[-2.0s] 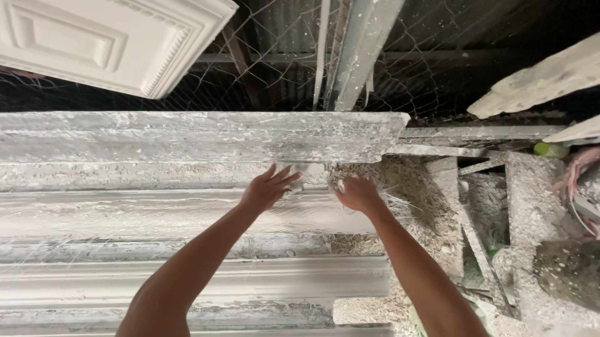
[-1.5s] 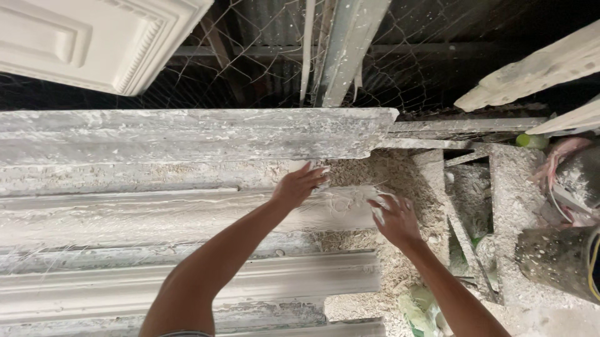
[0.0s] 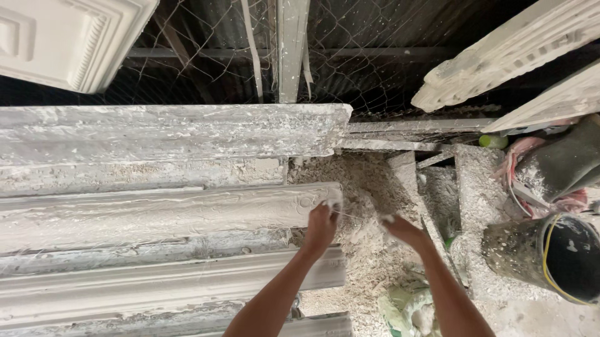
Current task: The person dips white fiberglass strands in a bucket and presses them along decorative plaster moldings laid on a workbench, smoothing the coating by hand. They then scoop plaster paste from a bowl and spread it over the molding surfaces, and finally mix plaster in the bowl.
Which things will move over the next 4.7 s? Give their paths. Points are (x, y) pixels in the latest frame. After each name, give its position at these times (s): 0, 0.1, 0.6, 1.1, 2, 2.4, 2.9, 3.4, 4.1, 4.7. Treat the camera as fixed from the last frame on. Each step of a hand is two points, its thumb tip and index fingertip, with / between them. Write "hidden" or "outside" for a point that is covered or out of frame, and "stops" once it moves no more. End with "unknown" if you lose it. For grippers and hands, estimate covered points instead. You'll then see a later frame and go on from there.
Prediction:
left hand: (340, 209)/(338, 209) (330, 211)/(329, 212) (268, 207)/(264, 212) (320, 233)/(312, 225) (201, 243)/(186, 246) (277, 257)/(274, 267) (282, 249)/(280, 251) (229, 247)/(217, 241) (176, 248)/(170, 246) (102, 251)/(98, 245)
right hand: (372, 214)/(376, 206) (359, 211)/(365, 193) (330, 201)/(326, 180) (333, 200)/(330, 188) (290, 234)/(268, 214) (250, 221)/(230, 198) (289, 227)/(272, 207) (224, 239)/(199, 217) (137, 241)/(111, 217) (67, 242)/(34, 223)

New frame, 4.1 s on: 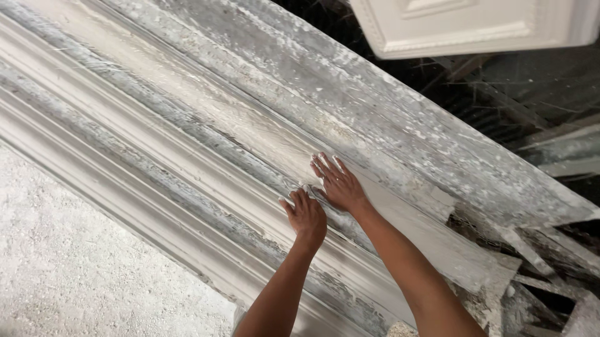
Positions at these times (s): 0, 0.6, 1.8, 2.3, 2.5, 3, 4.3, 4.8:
left hand: (314, 206)/(307, 200) (260, 169)/(256, 161) (179, 115)/(175, 106) (116, 70)/(118, 63) (82, 48)/(83, 42) (7, 3)/outside outside outside
right hand: (306, 184)/(303, 153) (249, 147)/(241, 118) (187, 107)/(183, 76) (91, 41)/(82, 8) (66, 22)/outside outside outside outside

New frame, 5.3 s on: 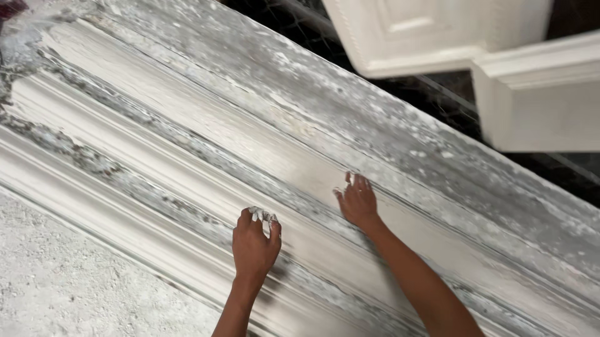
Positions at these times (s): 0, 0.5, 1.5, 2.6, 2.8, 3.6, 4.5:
left hand: (276, 221)/(267, 228) (393, 326)/(383, 323) outside outside outside outside (157, 232)/(134, 208)
right hand: (336, 191)/(349, 174) (460, 257)/(470, 236) outside outside outside (435, 263)/(433, 236) (187, 121)/(182, 88)

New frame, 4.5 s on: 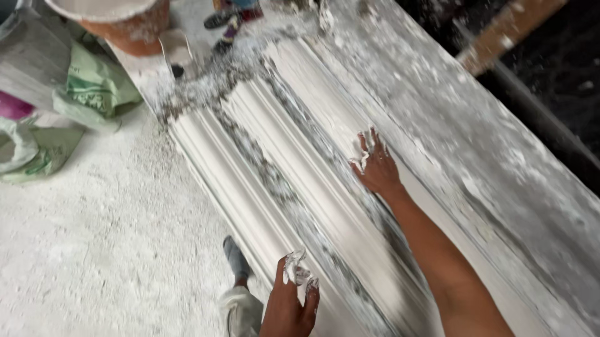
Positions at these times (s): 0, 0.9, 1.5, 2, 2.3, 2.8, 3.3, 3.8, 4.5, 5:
left hand: (314, 285)/(302, 250) (238, 162)/(232, 138) (255, 134)/(253, 120) (271, 126)/(273, 107) (281, 117)/(284, 94) (327, 149)/(328, 135) (424, 266)/(432, 238) outside/(502, 308) outside/(524, 315) outside/(500, 322)
right hand: (350, 162)/(361, 129) (313, 52)/(319, 57) (286, 78)/(310, 70) (400, 195)/(421, 189) (439, 161)/(429, 174) (440, 195)/(427, 207) outside outside unknown

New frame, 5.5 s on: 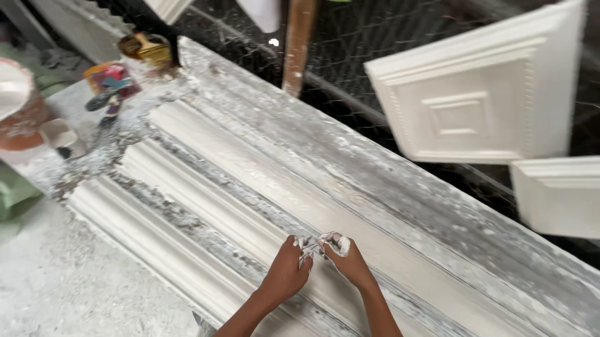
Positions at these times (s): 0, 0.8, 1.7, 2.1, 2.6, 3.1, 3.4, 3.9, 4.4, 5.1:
thin wire loop: (315, 244) (189, 164) (188, 135) (186, 131) (194, 141) (192, 143) hidden hidden hidden hidden
left hand: (308, 257)/(301, 249) (172, 162)/(177, 157) (174, 127)/(171, 131) (170, 123)/(165, 127) (174, 136)/(170, 140) (169, 159)/(169, 163) (183, 145)/(183, 145) (193, 149)/(192, 152) (192, 151)/(189, 153) (176, 139)/(179, 144)
right hand: (322, 243)/(319, 245) (184, 156)/(190, 155) (182, 146)/(195, 139) (187, 134)/(192, 131) (200, 142)/(209, 142) (205, 148)/(216, 150) (202, 147)/(212, 147) (238, 178)/(247, 173) (212, 144)/(218, 141) (189, 142)/(204, 139)

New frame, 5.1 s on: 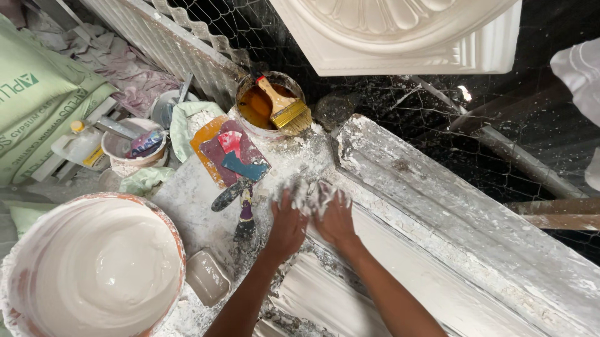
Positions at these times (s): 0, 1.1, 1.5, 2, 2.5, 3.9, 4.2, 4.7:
clump of plaster-coated fiberglass strands: (306, 194) (311, 209) (293, 228) (290, 208) (273, 254) (313, 314) outside outside
left hand: (308, 214)/(305, 214) (322, 232)/(315, 230) (302, 250)/(295, 249) (301, 229)/(291, 229) (279, 269)/(278, 247) (322, 330)/(313, 303) outside/(291, 327) outside
right hand: (312, 205)/(323, 193) (333, 240)/(342, 214) (318, 234)/(319, 205) (314, 230)/(312, 201) (327, 166)/(332, 165) (428, 310)/(432, 274) (327, 236)/(325, 208) (308, 139)/(305, 142)

